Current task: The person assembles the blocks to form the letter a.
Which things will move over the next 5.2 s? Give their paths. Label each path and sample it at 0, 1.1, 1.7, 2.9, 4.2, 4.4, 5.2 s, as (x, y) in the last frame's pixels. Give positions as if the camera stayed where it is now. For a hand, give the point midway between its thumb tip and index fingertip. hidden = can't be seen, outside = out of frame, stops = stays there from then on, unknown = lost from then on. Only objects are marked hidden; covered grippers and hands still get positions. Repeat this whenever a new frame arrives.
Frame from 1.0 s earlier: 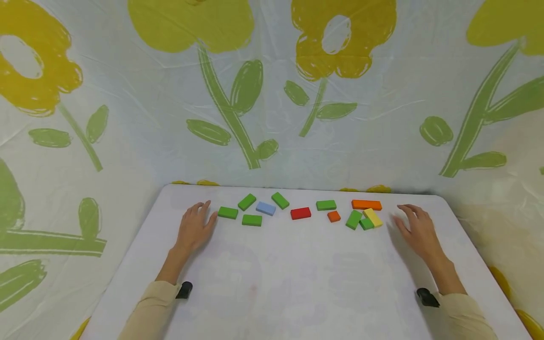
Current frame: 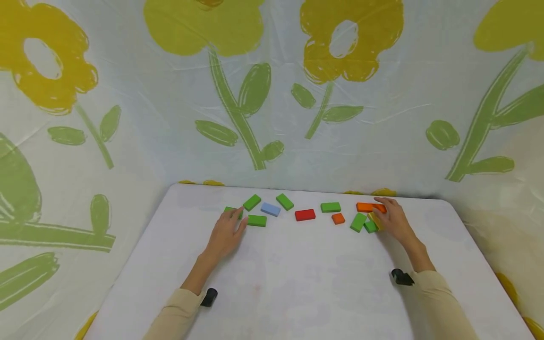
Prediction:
long orange block: (370, 208) (369, 207) (371, 206) (349, 219) (317, 235) (316, 235) (310, 238)
left hand: (246, 214) (273, 226) (279, 235) (292, 230) (308, 228) stops
right hand: (377, 206) (369, 208) (372, 208) (352, 216) (321, 233) (319, 233) (316, 239)

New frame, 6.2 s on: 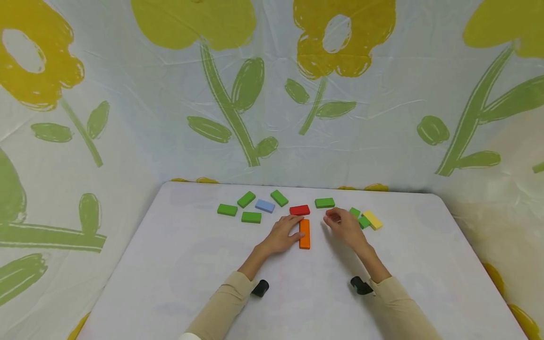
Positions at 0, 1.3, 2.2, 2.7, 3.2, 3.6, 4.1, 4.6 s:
small orange block: hidden (331, 218) (322, 239) (317, 252) (311, 255) (305, 254) stops
right hand: (327, 218) (331, 219) (325, 238) (321, 250) (314, 255) (311, 253) (306, 242) (306, 243)

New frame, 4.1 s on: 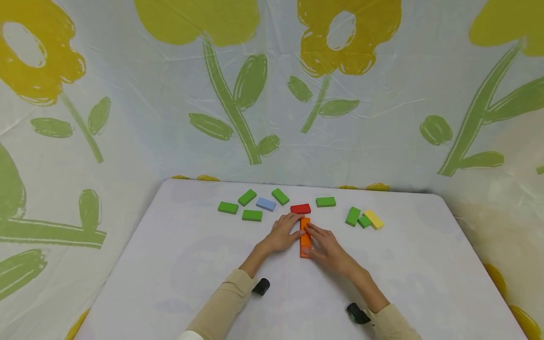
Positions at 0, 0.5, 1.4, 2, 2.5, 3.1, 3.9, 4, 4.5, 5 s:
red block: (300, 209) (300, 209) (293, 209) (289, 218) stops
green block: (252, 215) (252, 215) (252, 215) (252, 215) (252, 215) (255, 216) (260, 218) (262, 219) (269, 220) (271, 220)
left hand: (306, 225) (300, 212) (293, 210) (290, 220) (292, 219) (269, 214) (264, 219) (266, 219) (274, 222) (276, 221)

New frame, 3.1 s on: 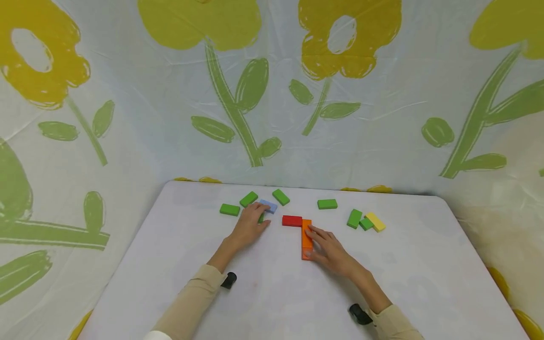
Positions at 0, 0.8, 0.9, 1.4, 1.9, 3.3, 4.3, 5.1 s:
green block: (257, 218) (261, 220) (263, 220) (271, 222) stops
light blue block: (269, 206) (269, 206) (269, 206) (269, 206) (269, 206) (268, 207) (265, 223) (291, 263)
left hand: (271, 216) (265, 221) (268, 221) (276, 224) (277, 223) (270, 207) (269, 224) (296, 264)

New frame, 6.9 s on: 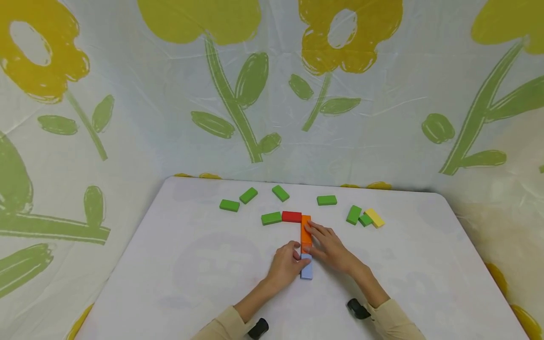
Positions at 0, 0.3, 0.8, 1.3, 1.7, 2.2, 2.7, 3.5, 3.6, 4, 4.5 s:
left hand: (308, 256) (308, 255) (307, 256) (293, 248) (287, 237) (279, 222) (265, 210) (237, 206) (237, 207) (235, 209) (234, 213)

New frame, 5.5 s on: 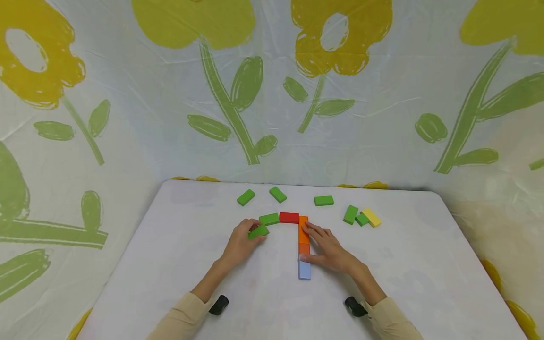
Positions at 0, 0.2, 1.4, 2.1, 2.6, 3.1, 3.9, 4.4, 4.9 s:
green block: (258, 232) (267, 235) (289, 247) stops
left hand: (265, 232) (273, 236) (297, 250) (296, 251) (296, 249) (282, 228) (254, 198) (241, 193) (245, 197)

